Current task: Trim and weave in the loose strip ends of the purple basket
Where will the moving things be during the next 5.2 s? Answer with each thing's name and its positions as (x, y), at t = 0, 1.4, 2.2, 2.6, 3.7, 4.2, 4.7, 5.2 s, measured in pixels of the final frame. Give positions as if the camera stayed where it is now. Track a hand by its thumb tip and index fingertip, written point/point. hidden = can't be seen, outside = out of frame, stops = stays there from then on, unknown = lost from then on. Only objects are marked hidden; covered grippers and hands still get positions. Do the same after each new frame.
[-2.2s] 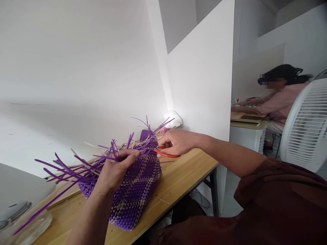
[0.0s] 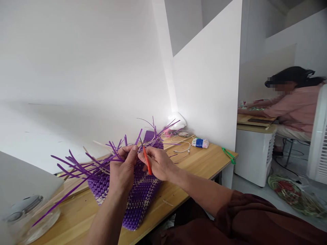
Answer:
orange-handled scissors: (146, 157) (163, 155) (166, 156) (166, 156) (129, 142) (147, 137) (145, 160) (149, 156)
left hand: (138, 147)/(136, 150) (142, 152)/(139, 153) (145, 155)/(140, 157) (145, 156)/(140, 157) (141, 151)/(140, 151) (137, 149)/(138, 150) (135, 146)/(134, 150) (135, 146)/(133, 151)
right hand: (137, 157)/(143, 162) (158, 160)/(173, 155) (163, 160)/(179, 152) (164, 162)/(179, 154) (124, 153)/(128, 152) (136, 144)/(142, 144) (143, 162)/(147, 164) (143, 161)/(142, 160)

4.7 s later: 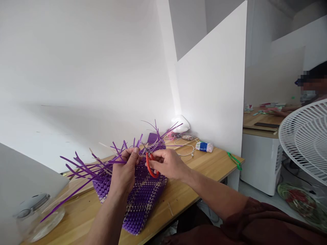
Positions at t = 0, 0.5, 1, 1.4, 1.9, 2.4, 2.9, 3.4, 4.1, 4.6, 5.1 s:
orange-handled scissors: (149, 163) (154, 159) (145, 161) (146, 161) (145, 159) (151, 159) (167, 156) (170, 159) (171, 162) (151, 147) (143, 165)
left hand: (139, 148)/(138, 152) (140, 148)/(138, 153) (139, 149)/(138, 153) (139, 149)/(138, 154) (141, 150)/(140, 154) (142, 150)/(140, 156) (143, 152)/(141, 155) (146, 157)/(143, 159) (148, 159)/(145, 162) (149, 158)/(149, 157) (150, 160)/(145, 152)
right hand: (147, 164)/(151, 166) (147, 163)/(147, 163) (138, 162)/(146, 164) (139, 160)/(145, 163) (138, 157)/(145, 163) (145, 158)/(153, 165) (160, 156)/(173, 160) (168, 163)/(183, 158) (169, 163)/(186, 158) (144, 162)/(147, 157) (131, 178)/(134, 167)

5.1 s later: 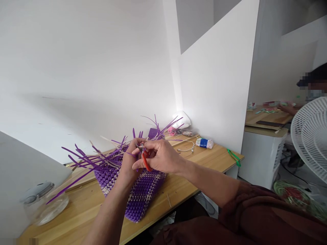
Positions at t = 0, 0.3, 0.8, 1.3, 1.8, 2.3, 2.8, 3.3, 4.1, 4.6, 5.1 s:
orange-handled scissors: (145, 158) (144, 155) (150, 155) (166, 138) (169, 154) (168, 153) (159, 134) (159, 131) (165, 147) (154, 158) (146, 157)
left hand: (151, 153)/(146, 146) (146, 151)/(144, 146) (147, 154)/(149, 149) (147, 150)/(147, 151) (147, 146)/(144, 146) (147, 147)/(141, 138) (147, 148)/(140, 136) (147, 149)/(140, 137) (144, 147)/(142, 142) (141, 144)/(140, 148) (138, 143)/(138, 150)
right hand: (133, 169)/(136, 159) (136, 170)/(134, 156) (143, 168)/(140, 156) (153, 144)/(154, 143) (163, 158)/(167, 158) (162, 155)/(170, 160) (151, 144)/(152, 139) (148, 139)/(151, 135) (156, 150)/(159, 153) (153, 160)/(155, 160) (142, 161)/(147, 160)

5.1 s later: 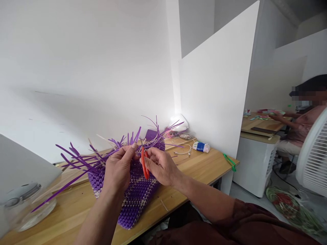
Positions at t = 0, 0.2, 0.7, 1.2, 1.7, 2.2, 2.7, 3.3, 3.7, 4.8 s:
orange-handled scissors: (144, 159) (144, 158) (144, 155) (145, 157) (165, 154) (174, 153) (171, 150) (167, 152) (168, 151) (149, 155)
purple woven basket: (130, 186) (130, 185) (131, 184) (131, 184) (131, 181) (134, 180) (134, 180) (134, 181) (133, 182) (132, 185)
left hand: (137, 144)/(136, 151) (138, 145)/(137, 150) (139, 145)/(137, 152) (140, 144)/(137, 153) (141, 146)/(137, 151) (144, 151)/(139, 154) (143, 152)/(138, 155) (145, 155)/(139, 155) (146, 156)/(140, 156) (141, 149)/(138, 154)
right hand: (140, 163)/(146, 162) (139, 159)/(144, 160) (140, 156)/(144, 158) (143, 154)/(146, 159) (162, 151)/(162, 158) (171, 156)/(174, 159) (168, 154)/(178, 152) (167, 156)/(177, 150) (166, 155)/(179, 150) (140, 155)/(145, 159)

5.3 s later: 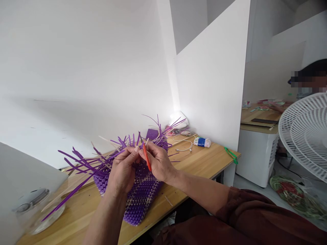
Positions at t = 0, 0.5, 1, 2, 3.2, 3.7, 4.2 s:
orange-handled scissors: (146, 154) (166, 152) (168, 151) (175, 152) (137, 164) (144, 147) (147, 144)
purple woven basket: (134, 184) (134, 183) (135, 182) (135, 178) (141, 179) (139, 180) (141, 176)
left hand: (141, 148)/(139, 155) (140, 150)/(138, 152) (144, 157)/(141, 157) (133, 151)/(133, 155) (132, 189)/(141, 186) (114, 172)/(128, 162) (148, 192)/(141, 175)
right hand: (140, 153)/(143, 159) (157, 153)/(168, 153) (165, 156)/(178, 147) (169, 167)/(172, 162) (139, 171)/(143, 167) (141, 156)/(140, 150) (141, 154)/(144, 148)

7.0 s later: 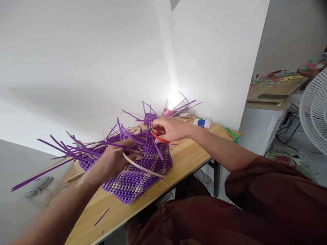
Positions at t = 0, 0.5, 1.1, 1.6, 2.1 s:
orange-handled scissors: (157, 135) (147, 132) (158, 121) (172, 120) (154, 124)
purple woven basket: (131, 166) (130, 167) (132, 166) (131, 161) (123, 170)
left hand: (140, 154)/(138, 150) (147, 151)/(146, 144) (149, 143)/(146, 140) (147, 142)/(148, 135) (144, 143)/(145, 137)
right hand: (156, 143)/(160, 134) (147, 140)/(149, 132) (145, 124)/(154, 121) (155, 126)/(163, 124) (139, 138)/(147, 129)

